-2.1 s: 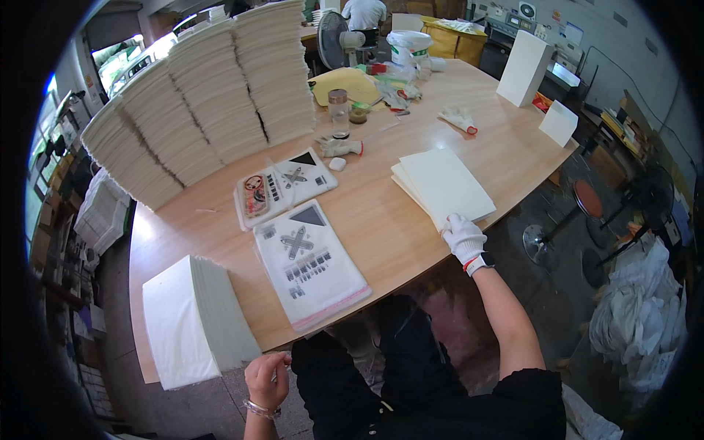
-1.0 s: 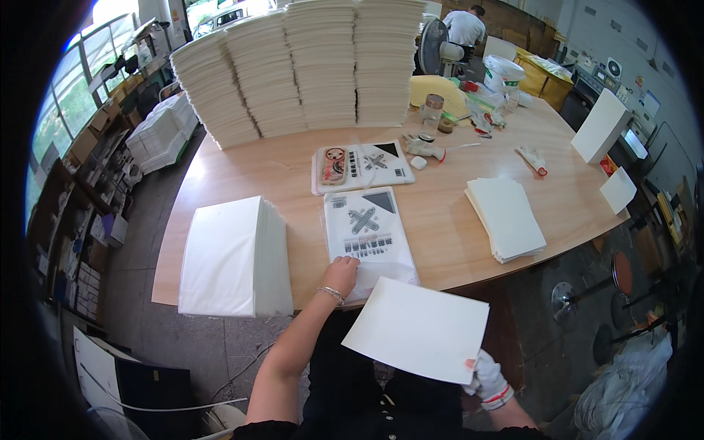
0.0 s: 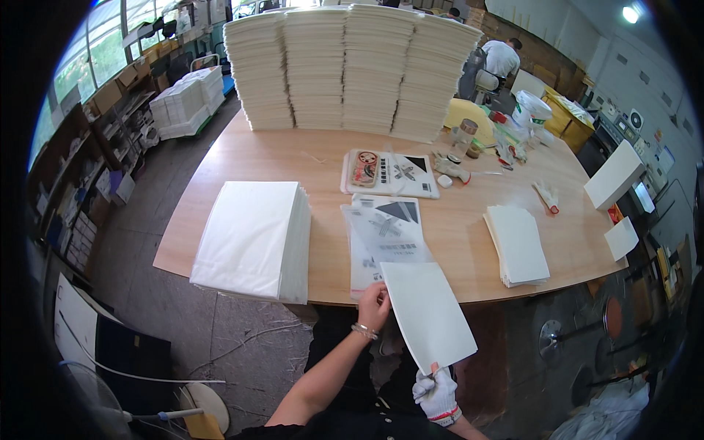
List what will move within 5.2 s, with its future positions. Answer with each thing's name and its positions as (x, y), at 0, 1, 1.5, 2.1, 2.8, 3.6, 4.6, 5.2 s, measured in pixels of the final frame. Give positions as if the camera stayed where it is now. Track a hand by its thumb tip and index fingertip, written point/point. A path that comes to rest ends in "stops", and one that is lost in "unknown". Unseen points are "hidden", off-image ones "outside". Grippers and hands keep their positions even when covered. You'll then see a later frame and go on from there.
cream paper sheets: (428, 315) (407, 272) (404, 275) (408, 277) (405, 278) (391, 283) (423, 269) (243, 233)
printed clear plastic bag: (387, 251) (407, 276) (403, 280) (407, 277) (405, 278) (391, 283) (423, 269) (243, 233)
left hand: (390, 294)/(388, 285) (384, 336)/(386, 327) (363, 328)/(375, 333) (365, 326)/(359, 323) (366, 319)/(359, 314) (342, 321)/(337, 314) (386, 274)/(383, 263) (200, 263)/(199, 248)
right hand: (436, 362)/(428, 364) (402, 337)/(400, 339) (513, 302)/(510, 305) (438, 319)/(440, 322) (449, 324)/(453, 312) (437, 317)/(440, 316) (462, 293)/(450, 282) (274, 254)/(273, 245)

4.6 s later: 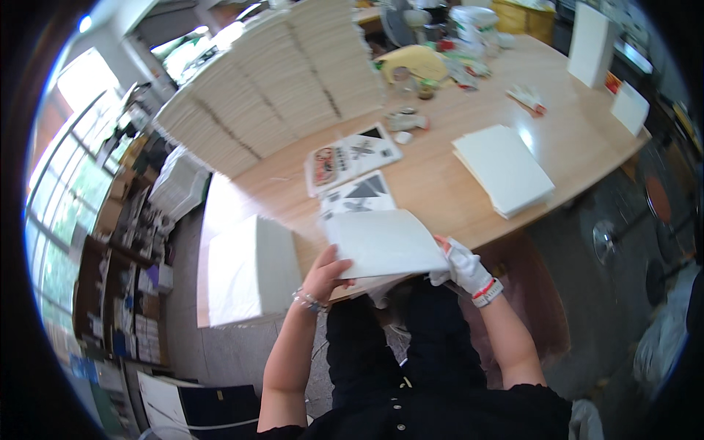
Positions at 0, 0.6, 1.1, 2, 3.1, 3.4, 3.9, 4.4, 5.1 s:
cream paper sheets: (385, 243) (237, 273) stops
printed clear plastic bag: (385, 243) (237, 273) stops
cream paper sheets: (505, 167) (505, 167) (505, 167) (506, 165) (424, 285) (426, 286) (412, 292) (394, 246) (393, 248)
printed clear plastic bag: hidden (369, 228) (369, 228) (369, 230) (369, 221) (373, 227) (405, 258) (395, 251) (396, 254)
left hand: (350, 262)/(350, 251) (223, 309)/(220, 297) (225, 318)/(221, 307) (375, 268)/(373, 267) (353, 259)/(354, 256) (383, 275)/(383, 267) (426, 317)/(425, 306) (387, 311)/(397, 309) (362, 318)/(359, 305)
right hand: (448, 248)/(436, 241) (264, 279)/(263, 272) (478, 254)/(477, 256) (534, 198)/(528, 200) (470, 308)/(464, 304) (464, 324)/(459, 325) (434, 339)/(429, 334) (406, 310)/(408, 310) (480, 297)/(479, 290)

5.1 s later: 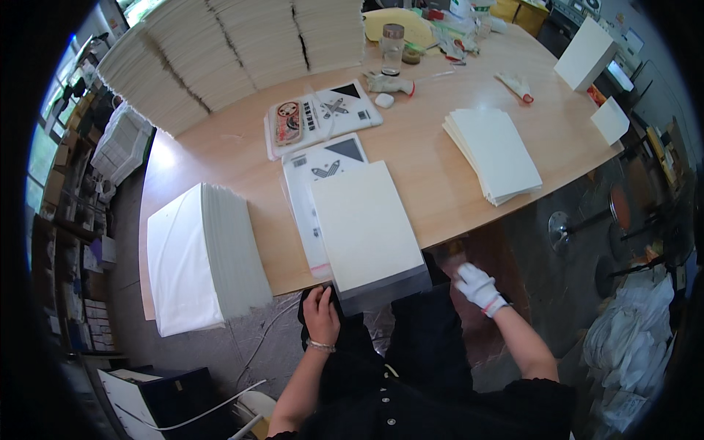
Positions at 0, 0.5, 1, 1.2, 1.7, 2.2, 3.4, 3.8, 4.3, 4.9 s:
cream paper sheets: (366, 224) (365, 229) (308, 242) (179, 245) (186, 255) (184, 261) stops
printed clear plastic bag: (368, 231) (365, 229) (308, 242) (179, 245) (186, 255) (184, 261) stops
cream paper sheets: (496, 153) (496, 153) (496, 153) (496, 153) (496, 153) (498, 153) (402, 292) (407, 275) (400, 289) (365, 220)
printed clear plastic bag: hidden hidden (309, 292) (309, 292) (309, 292) (309, 292) (334, 205) (331, 202) (365, 222) (363, 227)
left hand: (331, 303)/(328, 290) (336, 280)/(336, 289) (279, 298)/(276, 294) (159, 313)/(155, 292) (166, 300)/(163, 286) (143, 341)/(134, 330) (315, 233)/(313, 223) (332, 245)/(332, 234) (400, 284)/(395, 274) (360, 290)/(368, 287)
right hand: (457, 280)/(454, 273) (418, 253)/(426, 256) (374, 278)/(366, 263) (243, 279)/(234, 266) (222, 278)/(223, 246) (503, 199)/(498, 199) (459, 305)/(446, 299) (446, 309)/(440, 305) (433, 330)/(425, 330) (383, 292)/(384, 291)

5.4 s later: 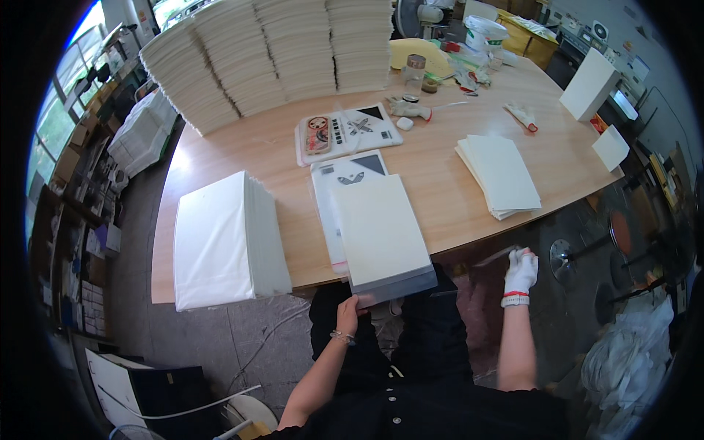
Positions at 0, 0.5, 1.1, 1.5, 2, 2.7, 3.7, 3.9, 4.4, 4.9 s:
cream paper sheets: (382, 229) (380, 228) (379, 244) (224, 218) (209, 245) stops
printed clear plastic bag: (383, 234) (379, 233) (379, 245) (224, 218) (209, 245) stops
cream paper sheets: (502, 174) (502, 174) (502, 174) (502, 174) (502, 174) (504, 166) (414, 277) (416, 276) (425, 275) (415, 282)
printed clear plastic bag: hidden hidden (362, 204) (362, 204) (362, 204) (362, 204) (357, 207) (356, 209) (355, 211) (362, 223)
left hand: (353, 295)/(366, 298) (355, 297)/(355, 292) (347, 284)/(346, 283) (189, 284)/(181, 264) (158, 292)/(147, 281) (349, 267)/(353, 256) (341, 239)/(333, 243) (343, 239)/(346, 252) (354, 262)/(356, 257) (400, 279)/(395, 265)
right hand: (493, 260)/(497, 261) (428, 275)/(427, 271) (424, 272)/(425, 263) (292, 261)/(281, 252) (386, 238)/(381, 233) (514, 190)/(507, 193) (452, 318)/(446, 320) (456, 318)/(452, 321) (468, 312)/(460, 310) (448, 328)/(436, 330)

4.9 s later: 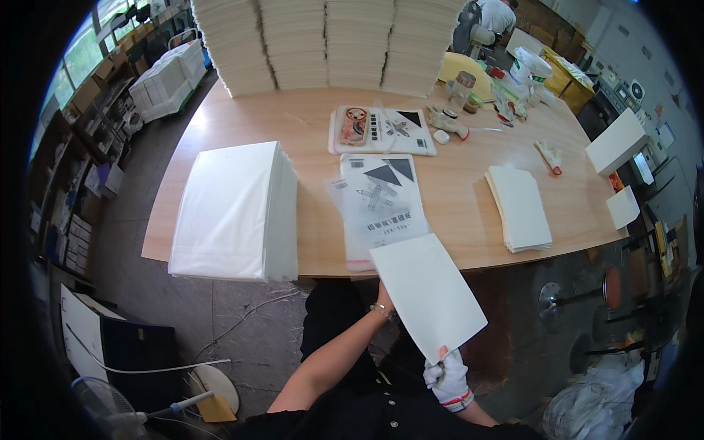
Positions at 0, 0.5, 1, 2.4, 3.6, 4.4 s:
cream paper sheets: (429, 295) (418, 302) (417, 299) (404, 273) (394, 240) (395, 250)
printed clear plastic bag: (385, 224) (391, 236) (394, 243) (398, 253) stops
left hand: (406, 287)/(403, 273) (401, 309)/(401, 296) (400, 314)/(401, 302) (391, 310)/(395, 305) (349, 302)/(353, 303) (359, 301)/(353, 301)
right hand: (448, 346)/(436, 346) (415, 358)/(408, 359) (415, 357)/(407, 358) (407, 329)/(399, 322) (491, 309)/(493, 309) (434, 295)/(436, 295)

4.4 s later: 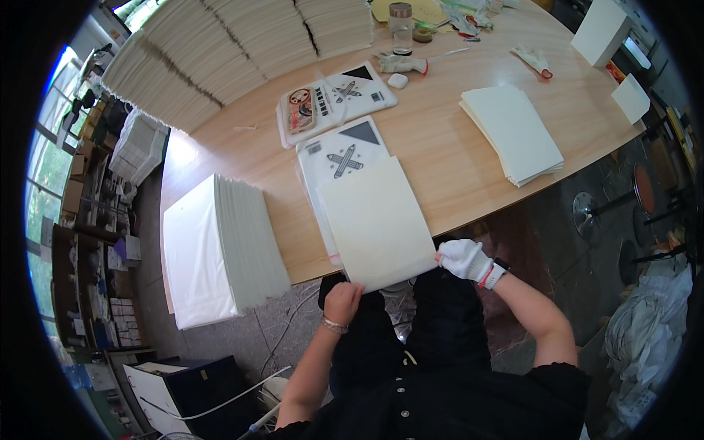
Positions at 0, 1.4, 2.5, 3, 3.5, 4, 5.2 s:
cream paper sheets: (381, 225) (204, 250) stops
printed clear plastic bag: (381, 225) (204, 250) stops
cream paper sheets: (514, 133) (514, 133) (522, 125) (424, 280) (431, 261) (426, 284) (395, 209)
printed clear plastic bag: (343, 170) (343, 170) (343, 170) (340, 206) (331, 208) (371, 218) (380, 222)
left hand: (363, 288)/(357, 290) (156, 319)/(148, 309) (352, 226)/(350, 224) (337, 222)/(336, 215) (356, 230)/(355, 216) (425, 270)/(419, 256) (369, 287)/(384, 289)
right hand: (439, 259)/(442, 258) (399, 227)/(396, 228) (544, 150)/(544, 153) (488, 285)/(476, 276) (477, 286)/(470, 283) (464, 317)/(457, 315) (524, 256)/(525, 260)

